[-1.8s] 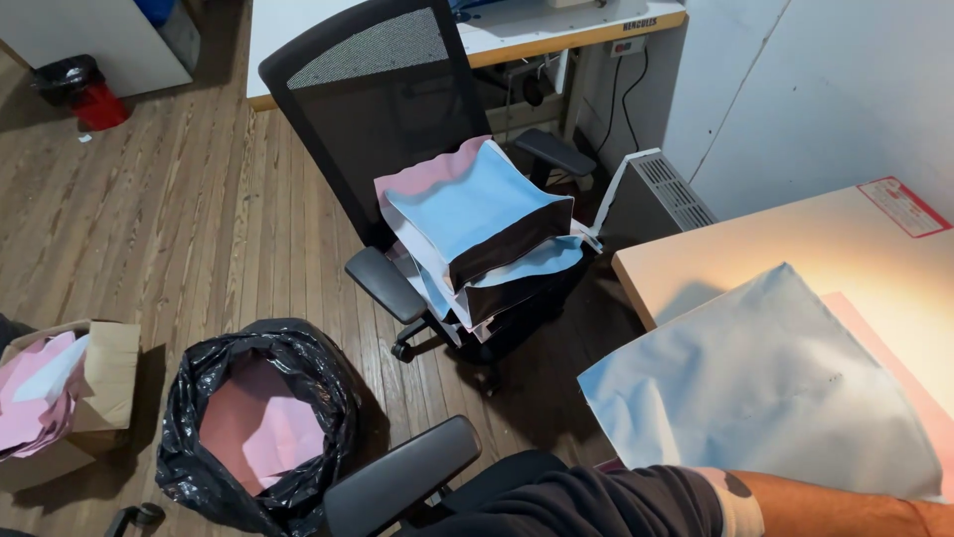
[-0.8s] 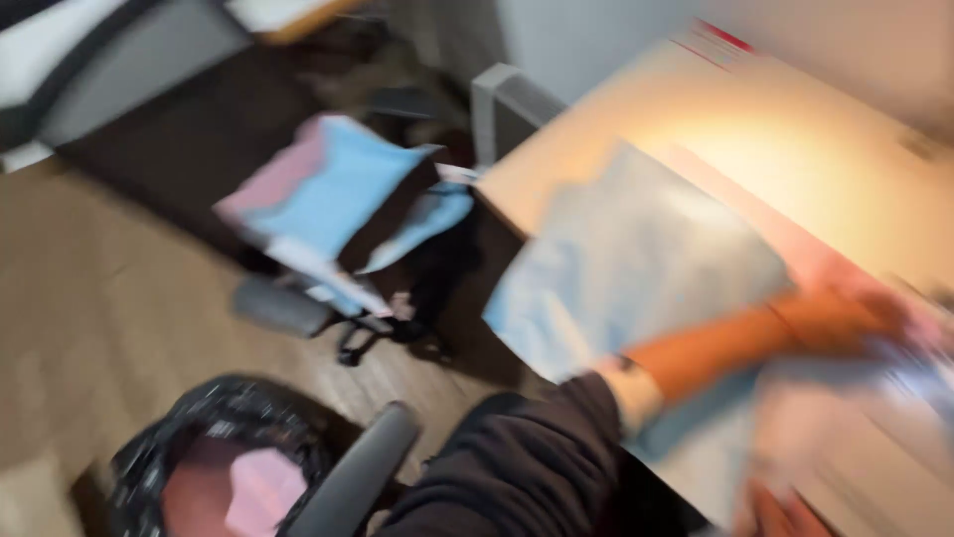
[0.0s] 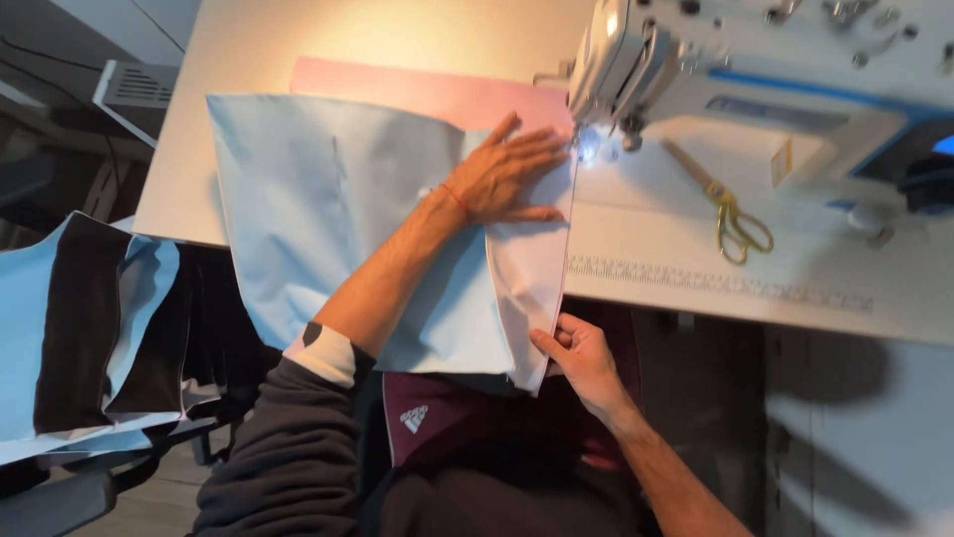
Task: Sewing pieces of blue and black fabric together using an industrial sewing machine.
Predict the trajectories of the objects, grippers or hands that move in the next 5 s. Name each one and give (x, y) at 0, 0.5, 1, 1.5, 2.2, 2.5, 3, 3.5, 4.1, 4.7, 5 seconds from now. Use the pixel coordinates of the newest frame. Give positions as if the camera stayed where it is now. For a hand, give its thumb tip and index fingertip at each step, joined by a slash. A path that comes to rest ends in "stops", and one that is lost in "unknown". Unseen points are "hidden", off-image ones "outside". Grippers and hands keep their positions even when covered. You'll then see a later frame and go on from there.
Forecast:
light blue, pink and black fabric bag: (395, 231) (397, 205) (396, 231) (392, 231) (400, 211) (400, 214) (396, 212) (398, 211) (394, 221) (399, 222) (405, 219)
left hand: (558, 218)/(564, 153) (569, 195)/(570, 136) (560, 199)/(561, 151) (554, 216)/(555, 166) (558, 204)/(557, 143) (558, 202)/(559, 143) (553, 200)/(546, 150) (555, 201)/(552, 147) (552, 199)/(549, 135) (554, 197)/(548, 133) (330, 98)/(297, 59)
right hand: (537, 334)/(528, 331) (543, 357)/(537, 360) (547, 315)/(545, 306) (536, 309)/(528, 308) (535, 310)/(528, 309) (551, 320)/(549, 307) (782, 215)/(803, 197) (780, 214)/(810, 193) (565, 311)/(557, 305) (547, 312)/(532, 314) (548, 308)/(528, 311)

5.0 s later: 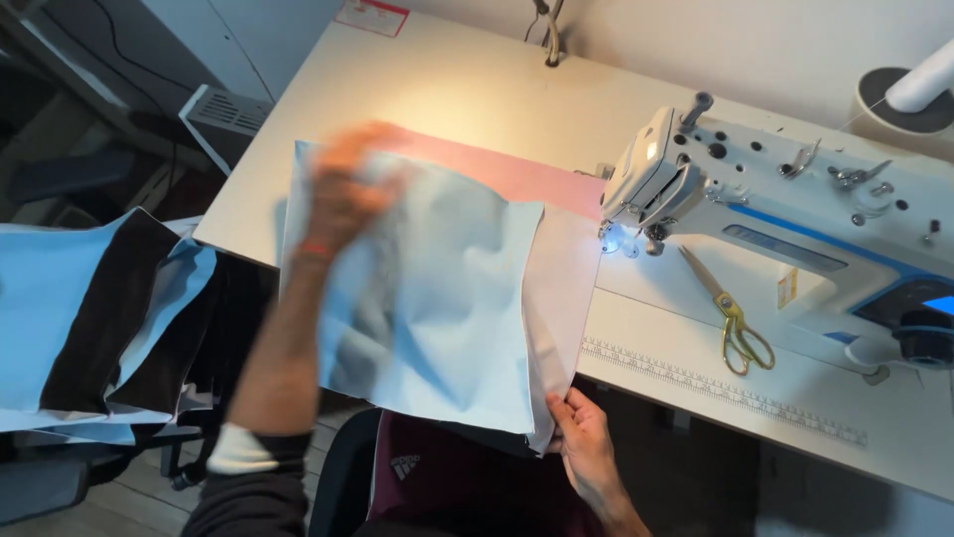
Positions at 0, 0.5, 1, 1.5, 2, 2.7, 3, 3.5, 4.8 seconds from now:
light blue, pink and black fabric bag: (440, 283) (438, 248) (432, 265) (440, 275) (445, 263) (449, 257) (451, 249) (455, 227) (459, 218)
left hand: (406, 174)/(388, 139) (362, 162)/(336, 118) (577, 188)/(574, 175) (595, 185)/(600, 167) (606, 179)/(610, 168) (609, 172)/(611, 161) (611, 167)/(613, 158) (622, 150)/(626, 137) (610, 205)/(617, 194)
right hand: (556, 398)/(536, 396) (541, 391)/(527, 389) (536, 394)/(529, 395) (549, 395)/(543, 408) (552, 389)/(546, 409) (560, 382)/(553, 398) (562, 380)/(554, 395) (568, 371)/(554, 377) (572, 379)/(554, 390)

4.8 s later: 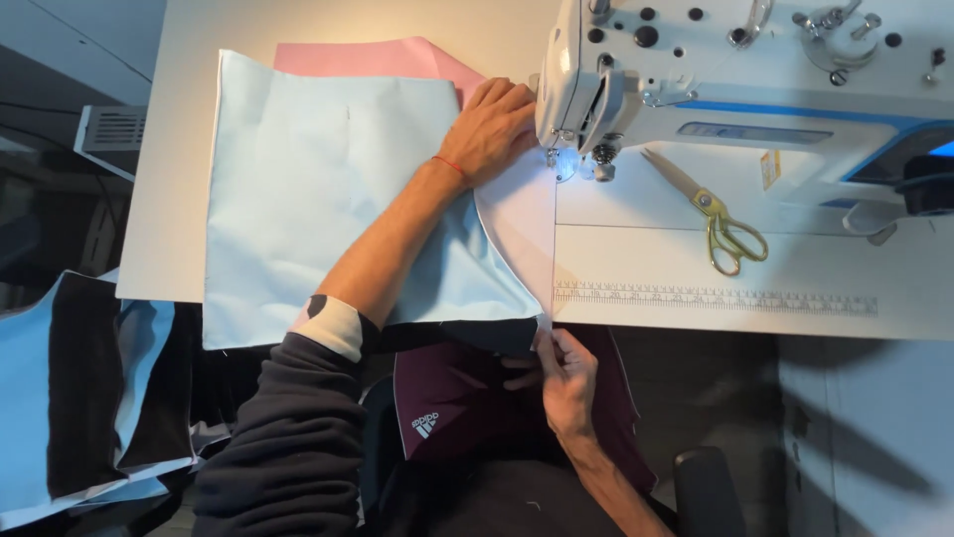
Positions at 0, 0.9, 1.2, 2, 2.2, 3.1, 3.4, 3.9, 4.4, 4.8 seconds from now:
light blue, pink and black fabric bag: (373, 197) (375, 179) (367, 177) (371, 172) (370, 157) (363, 123) (366, 105) (369, 85) (366, 72) (372, 63)
left hand: (537, 136)/(542, 121) (537, 117)/(548, 104) (540, 122)/(550, 88) (526, 108)/(546, 80) (535, 100)/(551, 75) (538, 61)/(552, 33) (544, 46)/(554, 24) (545, 26)/(550, 18) (547, 14)/(549, 1) (548, 6)/outside
right hand: (540, 335)/(526, 350) (543, 324)/(521, 335) (533, 321)/(512, 346) (551, 333)/(539, 312) (549, 331)/(545, 323) (513, 303)/(532, 255) (508, 287)/(532, 241) (508, 262)/(536, 217) (508, 248)/(538, 198) (510, 240)/(540, 195)

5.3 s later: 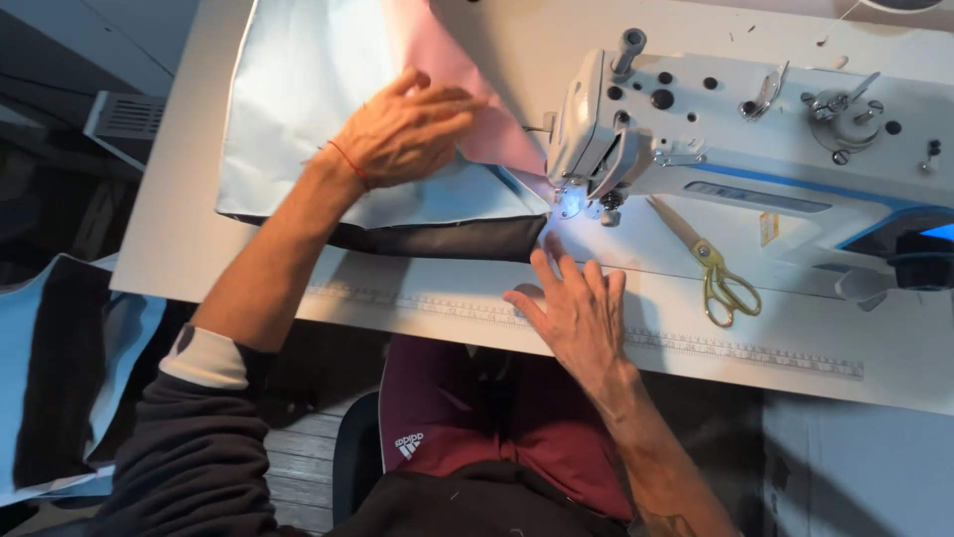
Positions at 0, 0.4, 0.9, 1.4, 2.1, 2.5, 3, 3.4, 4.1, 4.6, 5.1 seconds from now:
light blue, pink and black fabric bag: (365, 112) (356, 129) (349, 137) (357, 114) (359, 104) (360, 100) (356, 98) (357, 86) (354, 71) stops
left hand: (454, 143)/(468, 119) (533, 154)/(538, 132) (534, 183)/(540, 173) (534, 166)/(540, 154) (531, 158)/(533, 143) (534, 146)/(545, 134) (534, 135)/(549, 126) (538, 128)/(549, 114) (538, 104)/(541, 96) (539, 98)/(541, 95) (536, 96)/(538, 93)
right hand: (508, 298)/(540, 251) (502, 324)/(524, 289) (504, 322)/(546, 272) (502, 304)/(535, 259) (513, 284)/(538, 245) (516, 281)/(538, 242) (518, 275)/(540, 238) (520, 262)/(541, 221) (548, 249)/(565, 224) (750, 285)/(800, 264) (771, 288)/(823, 261)

